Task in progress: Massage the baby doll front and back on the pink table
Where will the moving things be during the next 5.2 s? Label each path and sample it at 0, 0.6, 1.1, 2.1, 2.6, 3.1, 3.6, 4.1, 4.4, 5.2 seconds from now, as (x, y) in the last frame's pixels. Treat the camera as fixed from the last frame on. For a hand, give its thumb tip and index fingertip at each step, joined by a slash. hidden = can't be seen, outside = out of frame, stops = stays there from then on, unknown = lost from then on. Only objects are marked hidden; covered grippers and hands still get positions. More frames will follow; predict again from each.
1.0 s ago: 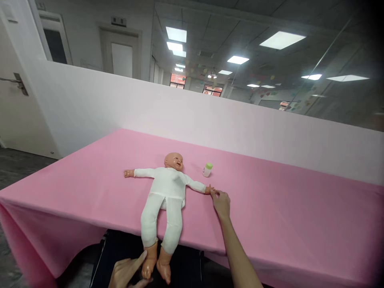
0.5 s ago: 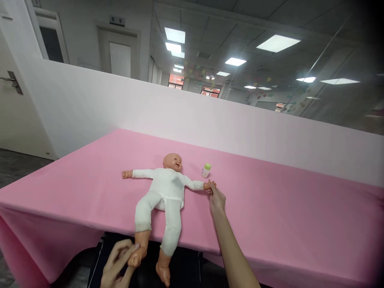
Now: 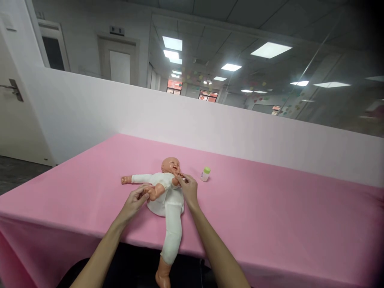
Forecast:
left hand: (151, 193)/(155, 188) (112, 229)/(117, 222) (135, 205)/(140, 201) (108, 226)/(114, 219) (153, 193)/(158, 189) (109, 231)/(116, 223) (143, 196)/(147, 193) (136, 201)/(141, 198) (112, 238)/(119, 229) (149, 194)/(154, 190)
right hand: (179, 175)/(177, 174) (209, 179)/(212, 184) (196, 171)/(195, 175) (207, 178)/(209, 182) (183, 172)/(184, 180) unknown

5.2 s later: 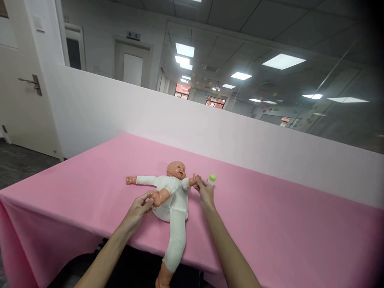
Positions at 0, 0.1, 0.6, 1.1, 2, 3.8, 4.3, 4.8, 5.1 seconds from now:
left hand: (154, 198)/(159, 194) (143, 206)/(148, 201) (119, 232)/(125, 225) (162, 193)/(166, 192) (129, 211)/(134, 207) (125, 200)/(128, 196) (136, 183)/(132, 180) (143, 172)/(139, 169) (170, 177)/(170, 175)
right hand: (195, 177)/(196, 182) (204, 178)/(205, 181) (210, 185)/(212, 189) (189, 178)/(189, 186) (208, 178)/(209, 181) (191, 265)/(184, 266) unknown

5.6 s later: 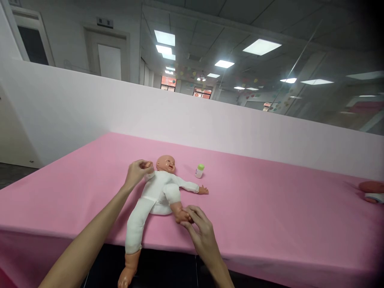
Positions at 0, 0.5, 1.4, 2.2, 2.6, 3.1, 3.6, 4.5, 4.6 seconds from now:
left hand: (153, 168)/(151, 166) (127, 169)/(125, 171) (132, 165)/(131, 166) (162, 175)/(162, 176) (144, 167)/(142, 164) (131, 164)/(128, 165) (160, 175)/(160, 176) (148, 168)/(148, 166) (158, 173)/(158, 173)
right hand: (184, 219)/(180, 213) (183, 263)/(183, 252) (190, 254)/(186, 245) (175, 215)/(170, 208) (186, 235)/(181, 226) (190, 249)/(186, 242) (173, 212)/(168, 206) (184, 229)/(182, 221) (178, 216)/(175, 209)

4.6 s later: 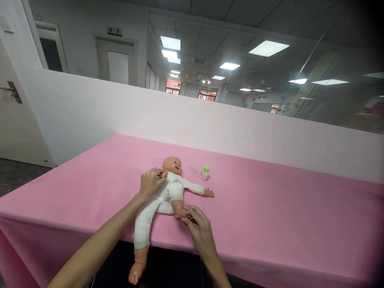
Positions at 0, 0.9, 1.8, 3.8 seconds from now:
left hand: (164, 174)/(164, 174) (136, 167)/(134, 169) (147, 167)/(145, 167) (130, 172)/(126, 175)
right hand: (184, 216)/(181, 209) (196, 252)/(194, 243) (195, 241)/(193, 232) unknown

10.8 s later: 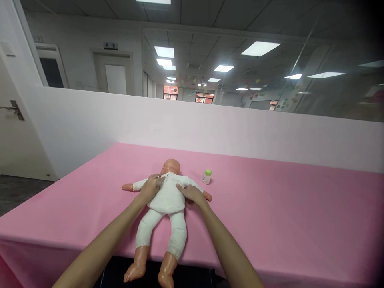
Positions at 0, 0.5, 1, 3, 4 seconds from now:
left hand: (157, 185)/(165, 179) (168, 176)/(164, 178) (167, 177)/(163, 172) (193, 165)/(200, 167) (166, 185)/(186, 181)

